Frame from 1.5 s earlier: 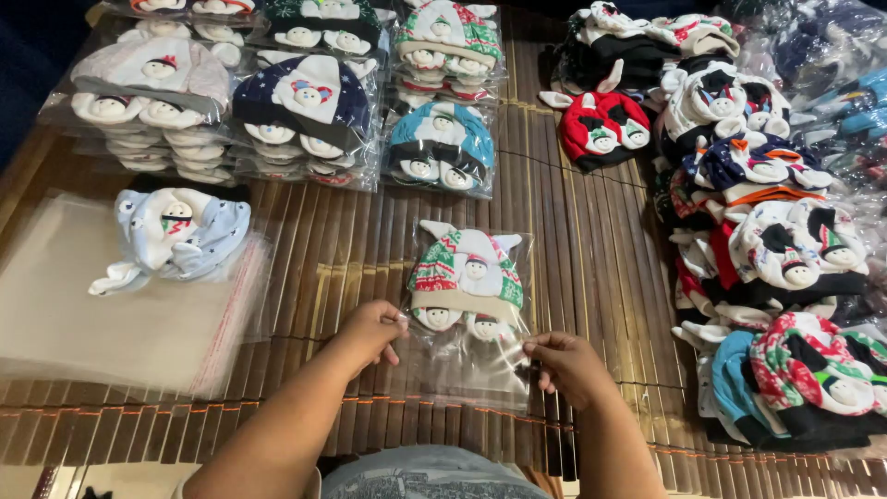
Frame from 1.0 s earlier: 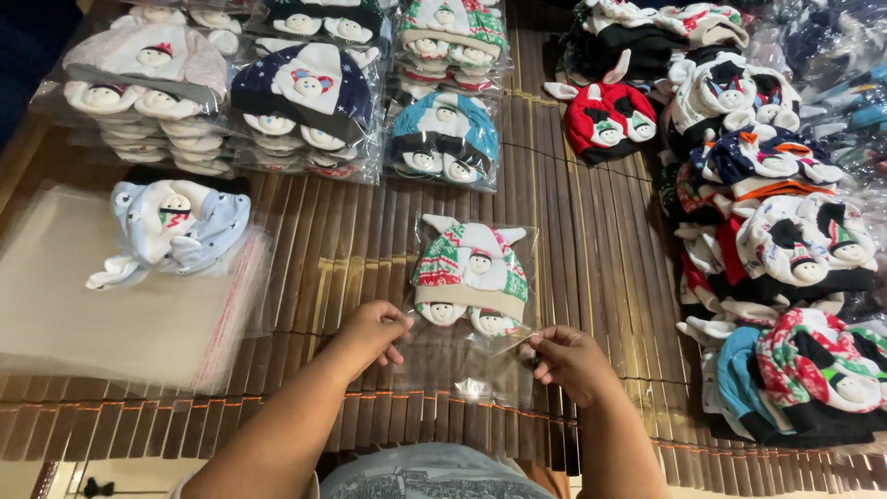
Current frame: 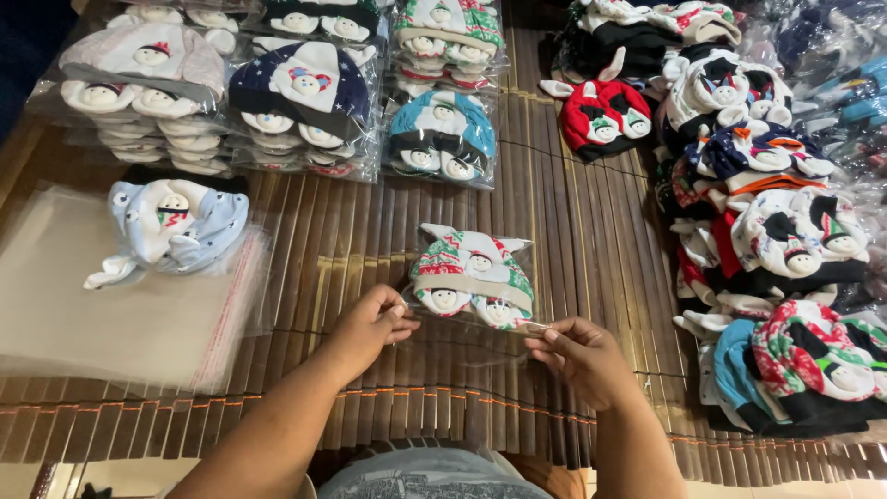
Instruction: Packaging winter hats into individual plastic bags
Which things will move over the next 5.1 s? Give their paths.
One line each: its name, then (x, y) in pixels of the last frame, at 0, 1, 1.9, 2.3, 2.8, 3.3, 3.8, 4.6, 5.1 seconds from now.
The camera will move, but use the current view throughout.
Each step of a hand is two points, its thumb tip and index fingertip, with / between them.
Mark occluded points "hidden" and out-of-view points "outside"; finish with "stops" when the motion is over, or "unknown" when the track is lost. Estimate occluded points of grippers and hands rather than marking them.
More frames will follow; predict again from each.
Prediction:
left hand: (400, 313)/(403, 310) (408, 291)/(408, 292) (409, 314)/(409, 303) (410, 305)/(404, 305) (417, 259)/(410, 259) (416, 249)/(410, 249) (418, 243)/(409, 245) (484, 265)/(477, 223) (483, 264)/(475, 226)
right hand: (555, 335)/(550, 333) (560, 321)/(559, 316) (540, 327)/(540, 325) (542, 321)/(547, 326) (541, 274)/(547, 280) (540, 268)/(541, 272) (542, 262)/(547, 271) (482, 266)/(491, 231) (481, 264)/(486, 230)

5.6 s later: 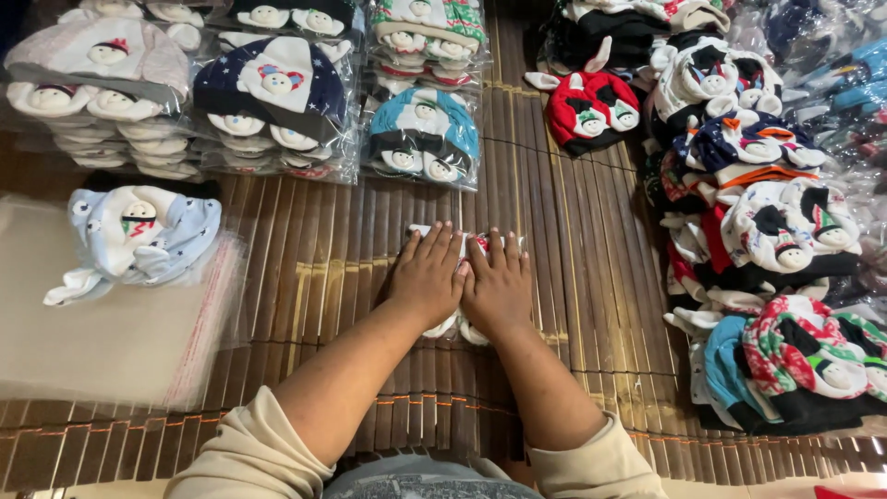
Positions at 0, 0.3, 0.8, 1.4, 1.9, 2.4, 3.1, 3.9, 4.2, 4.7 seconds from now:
left hand: (466, 269)/(459, 234) (466, 269)/(461, 233) (465, 266)/(459, 230) (408, 242)/(414, 214) (459, 267)/(463, 223) (457, 269)/(460, 230) (458, 267)/(445, 219) (457, 292)/(454, 242) (456, 288)/(450, 237) (397, 286)/(371, 285)
right hand: (467, 270)/(470, 240) (467, 270)/(470, 241) (465, 266)/(471, 239) (511, 244)/(502, 223) (468, 258)/(468, 224) (465, 258)/(465, 229) (472, 252)/(483, 219) (463, 281)/(465, 248) (463, 281)/(464, 250) (455, 343)/(447, 292)

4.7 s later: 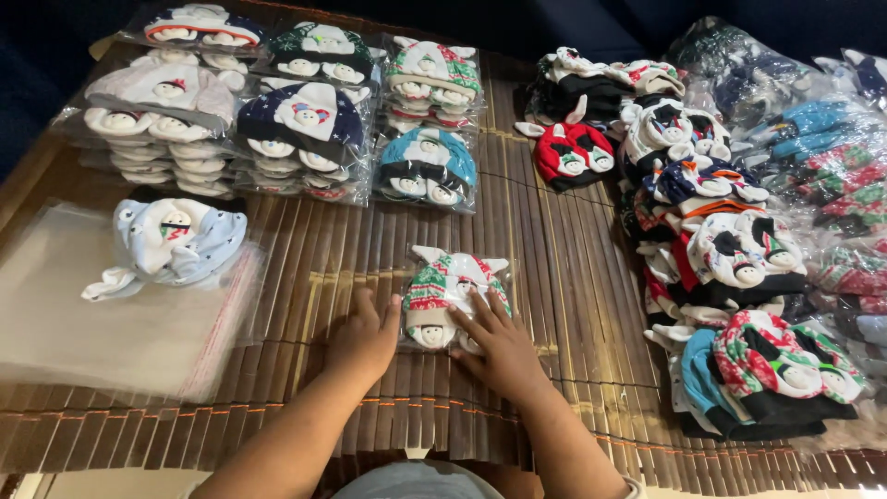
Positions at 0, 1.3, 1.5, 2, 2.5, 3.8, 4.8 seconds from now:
bagged red-green patterned hat set: (457, 299) (474, 300) (472, 286) (456, 180) (434, 157) (426, 156) (426, 156)
red hat with white ears: (572, 154) (572, 154) (572, 154) (572, 154) (572, 154) (584, 138) (481, 285)
red snowman bootie: (597, 154) (597, 154) (597, 154) (597, 154) (597, 154) (609, 138) (510, 278)
red snowman bootie: (568, 159) (568, 159) (568, 159) (568, 159) (568, 159) (572, 141) (461, 282)
left hand: (400, 300)/(375, 301) (433, 301)/(443, 279) (433, 288)/(431, 264) (396, 271)/(382, 236) (400, 270)/(395, 246) (399, 273)/(397, 246) (407, 264)/(401, 245)
right hand: (453, 356)/(446, 306) (531, 323)/(509, 316) (516, 317)/(513, 297) (497, 204)/(503, 193) (464, 170)/(476, 163) (570, 172)/(567, 157) (454, 324)/(458, 290)

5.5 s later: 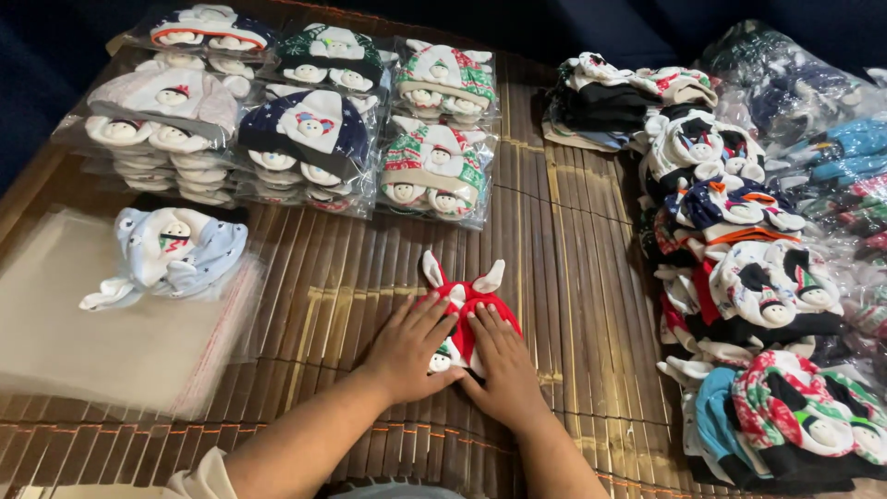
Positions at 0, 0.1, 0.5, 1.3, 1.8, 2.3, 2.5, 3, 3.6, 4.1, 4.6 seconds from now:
red hat with white ears: (464, 324) (465, 325) (457, 332) (457, 332) (460, 330) (473, 334) (480, 332) (490, 296) (465, 307) (465, 326) (465, 322)
red snowman bootie: (489, 337) (489, 338) (489, 329) (549, 315) stops
red snowman bootie: (439, 344) (438, 345) (405, 327) (369, 296) (374, 301) stops
left hand: (463, 370)/(455, 313) (459, 373)/(454, 311) (414, 335)/(422, 308) (386, 337)/(396, 296) (432, 373)/(436, 356) (438, 356)/(449, 335) (416, 330)/(431, 307) (436, 287)/(446, 261) (417, 323)/(441, 299) (451, 362)/(470, 326) (458, 366)/(476, 336)
right hand: (455, 371)/(471, 315) (459, 374)/(471, 317) (492, 361)/(479, 315) (529, 349)/(531, 312) (491, 382)/(488, 342) (513, 358)/(505, 323) (544, 364)/(528, 327) (560, 311)/(535, 279) (517, 344)/(486, 309) (498, 308)/(492, 288) (475, 281)/(487, 268)

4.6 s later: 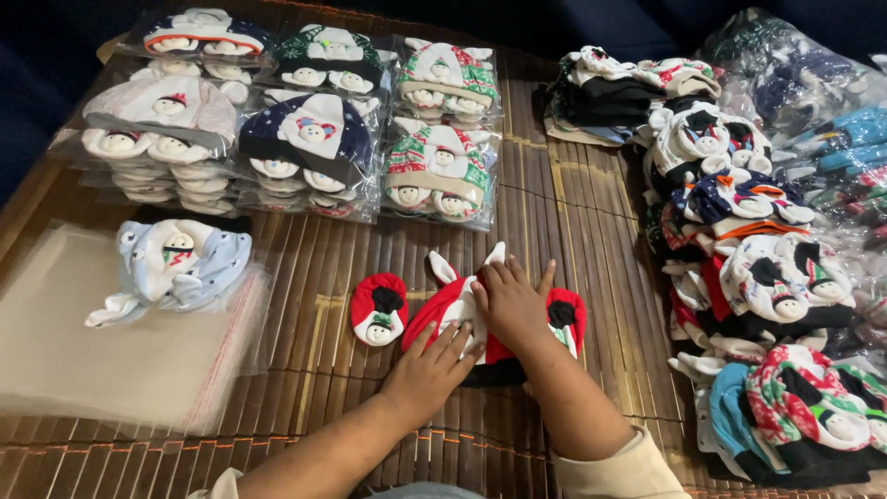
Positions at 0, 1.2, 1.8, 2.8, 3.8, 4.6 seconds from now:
red snowman bootie: (563, 320) (561, 325) (594, 342) (482, 378) (503, 381) (495, 388)
left hand: (461, 373)/(478, 342) (463, 364)/(466, 343) (477, 352)/(475, 345) (477, 314)/(474, 311) (479, 366)/(501, 342) (462, 370)/(485, 344)
right hand: (475, 286)/(487, 271) (535, 376)/(542, 325) (608, 353)/(609, 320) (490, 420)/(477, 389) (515, 404)/(516, 381) (530, 392)/(527, 373)

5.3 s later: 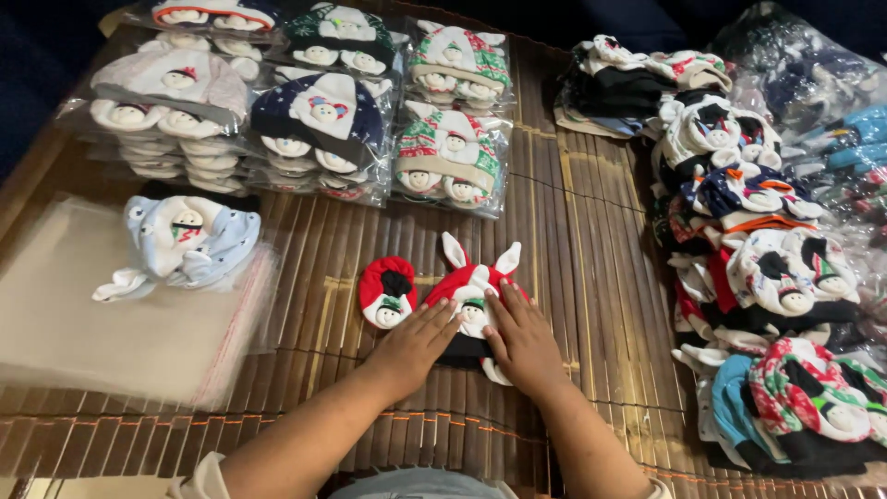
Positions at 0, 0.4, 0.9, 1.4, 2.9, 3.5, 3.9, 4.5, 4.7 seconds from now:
red snowman bootie: (388, 291) (388, 291) (386, 287) (411, 279) (510, 306) (478, 334) (465, 342) (455, 343) (454, 341)
left hand: (440, 338)/(464, 313) (442, 341)/(452, 321) (460, 321)/(452, 301) (450, 346)/(442, 341) (442, 339)/(461, 318) (447, 327)/(451, 309) (450, 306)/(446, 303) (430, 336)/(443, 319) (423, 340)/(441, 324)
right hand: (485, 329)/(486, 291) (446, 321)/(459, 280) (381, 312)/(383, 280) (423, 292)/(418, 275) (496, 331)/(491, 309) (477, 378)/(476, 339) (455, 374)/(450, 343) (459, 359)/(464, 330) (459, 356)/(464, 330)

